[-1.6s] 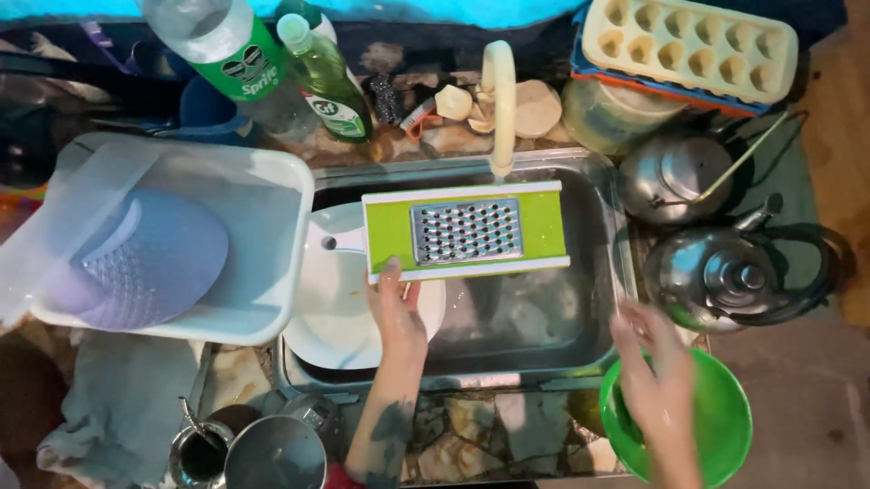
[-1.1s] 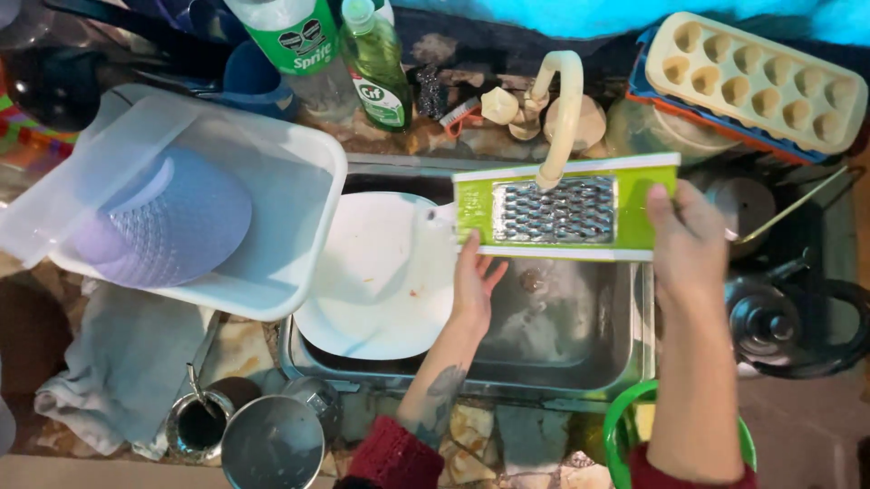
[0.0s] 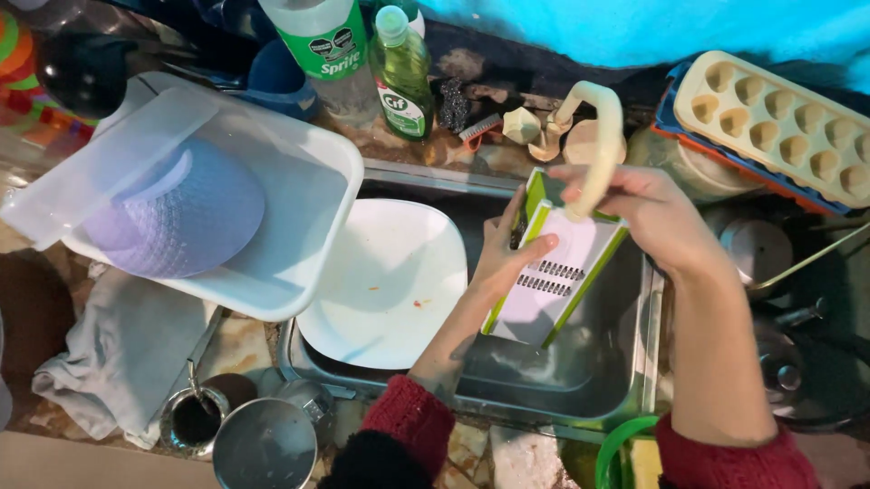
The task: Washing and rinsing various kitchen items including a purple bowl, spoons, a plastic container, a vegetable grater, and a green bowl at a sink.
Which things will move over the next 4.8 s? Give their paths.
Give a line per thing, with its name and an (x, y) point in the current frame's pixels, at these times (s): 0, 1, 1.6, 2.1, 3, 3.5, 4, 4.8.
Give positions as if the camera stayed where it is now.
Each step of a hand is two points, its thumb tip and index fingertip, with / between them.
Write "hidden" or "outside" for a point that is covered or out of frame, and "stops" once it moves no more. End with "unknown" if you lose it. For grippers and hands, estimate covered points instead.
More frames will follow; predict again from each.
green and white box grater: (555, 265) (546, 264) (560, 232) (567, 230) (565, 238) (568, 237) stops
left hand: (554, 241)/(516, 189) (533, 235)/(526, 200) (582, 259)/(574, 215) (565, 250)/(536, 224) (561, 251)/(528, 224) (569, 266)/(543, 228) (556, 279)/(536, 240) (558, 282)/(531, 239)
right hand: (596, 209)/(569, 192) (562, 217)/(574, 203) (602, 219)/(613, 225) (603, 227)/(612, 231) (595, 234)/(602, 240) (594, 233)/(600, 238) (599, 222)/(611, 230) (593, 222)/(606, 231)

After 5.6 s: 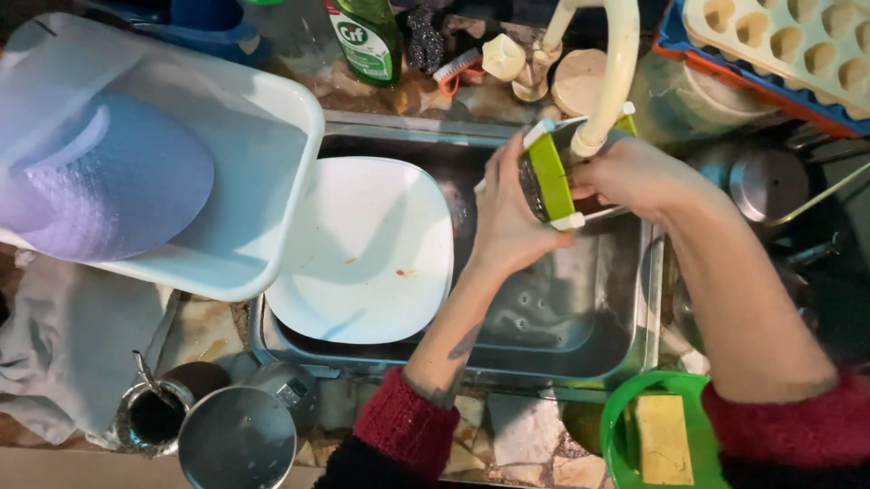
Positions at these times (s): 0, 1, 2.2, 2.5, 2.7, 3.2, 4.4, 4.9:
green and white box grater: (568, 174) (575, 169) (575, 173) (574, 171) (565, 169) (561, 168) (533, 210) (534, 224)
left hand: (571, 237)/(515, 130) (571, 220)/(520, 131) (574, 228)/(516, 137) (587, 229)/(514, 136) (580, 228)/(507, 139) (575, 225)/(502, 147) (548, 265)/(465, 184) (550, 277)/(474, 198)
right hand: (571, 178)/(560, 182) (595, 130)/(598, 131) (556, 178)/(549, 180) (566, 189)/(563, 184) (567, 191)/(569, 193) (549, 175)/(545, 189) (537, 170)/(531, 151) (522, 189)/(520, 173)

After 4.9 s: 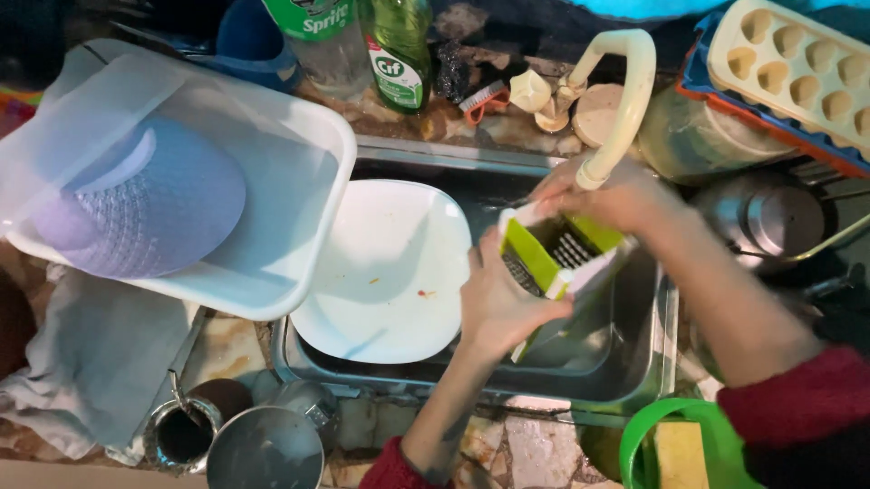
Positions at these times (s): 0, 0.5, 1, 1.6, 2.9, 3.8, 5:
green and white box grater: (555, 254) (557, 253) (562, 250) (575, 241) (549, 264) (556, 243) (570, 236)
left hand: (570, 307)/(497, 226) (594, 299)/(489, 235) (602, 297)/(501, 230) (625, 304)/(521, 227) (595, 301)/(506, 221) (622, 294)/(513, 236) (621, 285)/(523, 209)
right hand: (543, 219)/(541, 204) (592, 186)/(573, 159) (582, 197)/(587, 193) (600, 192)/(587, 167) (581, 217)/(588, 198) (585, 203)/(591, 188) (591, 218)/(584, 191)

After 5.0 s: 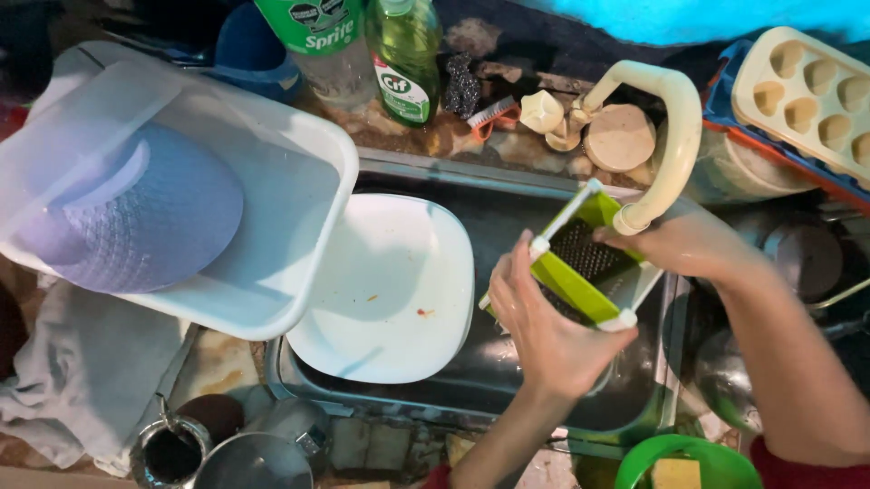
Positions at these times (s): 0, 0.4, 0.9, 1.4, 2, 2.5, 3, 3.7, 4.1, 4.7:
green and white box grater: (574, 261) (570, 257) (532, 276) (604, 352) (587, 264) (595, 260) (604, 253) (597, 254) (593, 241) (587, 244)
left hand: (626, 317)/(525, 236) (586, 311)/(488, 239) (454, 324)/(471, 283) (508, 340)/(550, 319) (527, 291)/(515, 282) (631, 236)/(602, 215) (613, 249)/(601, 214) (592, 286)/(583, 234) (556, 244)/(526, 214) (587, 292)/(571, 238)
right hand: (597, 240)/(590, 210) (609, 231)/(597, 227) (623, 374)/(642, 251) (630, 401)/(753, 300) (617, 311)/(683, 196) (623, 299)/(661, 227) (637, 308)/(672, 202) (648, 309)/(667, 199) (647, 295)/(659, 177) (627, 282)/(632, 179)

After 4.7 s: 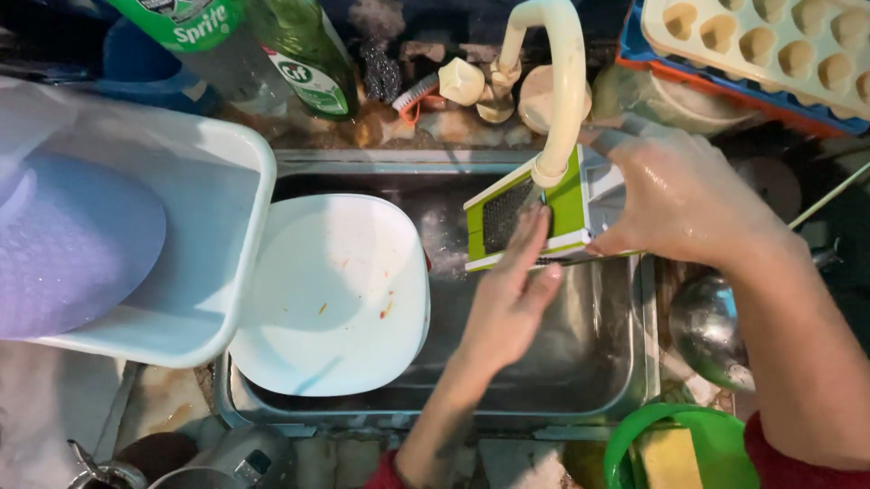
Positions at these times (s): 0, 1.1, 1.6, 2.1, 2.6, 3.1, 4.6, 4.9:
green and white box grater: (546, 215) (549, 220) (531, 210) (522, 188) (519, 184) (570, 202) (524, 208) (545, 253)
left hand: (553, 267)/(531, 211) (525, 274)/(525, 240) (552, 272)/(488, 159) (564, 242)/(486, 146) (562, 230)/(474, 138) (591, 264)/(531, 156) (560, 251)/(533, 216) (510, 319)/(434, 207)
right hand: (595, 249)/(581, 135) (602, 240)/(584, 146) (602, 230)/(572, 134) (546, 222)/(596, 102) (545, 213)/(592, 84) (633, 145)/(669, 141) (555, 292)/(582, 172) (588, 304)/(580, 210)

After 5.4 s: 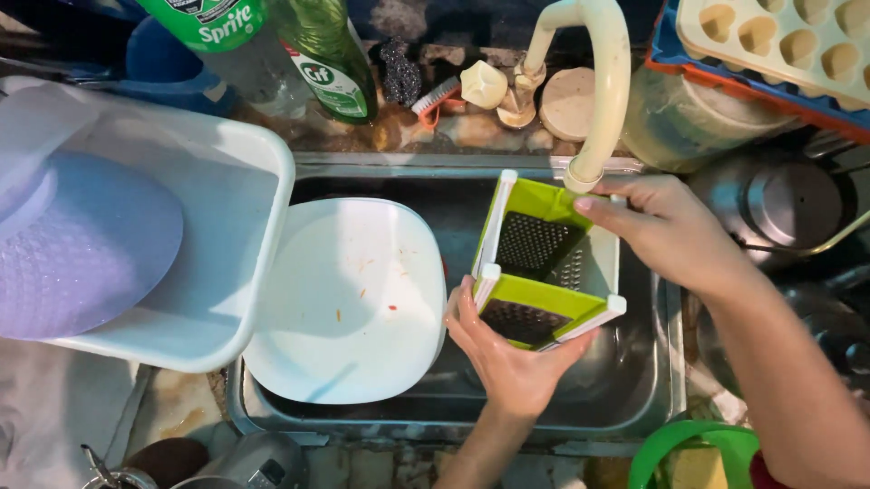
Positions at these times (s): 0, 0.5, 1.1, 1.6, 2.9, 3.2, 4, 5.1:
green and white box grater: (544, 265) (561, 256) (550, 257) (551, 264) (542, 240) (535, 220) (562, 213) (565, 319)
left hand: (589, 336)/(467, 277) (553, 317)/(480, 210) (560, 284)/(496, 197) (556, 293)/(499, 204) (575, 280)/(470, 224) (572, 263)/(467, 207) (570, 273)/(491, 178) (509, 304)/(530, 288)
right hand: (587, 210)/(576, 205) (576, 204)/(564, 189) (576, 132)/(549, 144) (575, 145)/(549, 150) (609, 236)/(581, 226) (550, 214)/(542, 217) (564, 228)/(563, 234) (601, 253)/(591, 230)

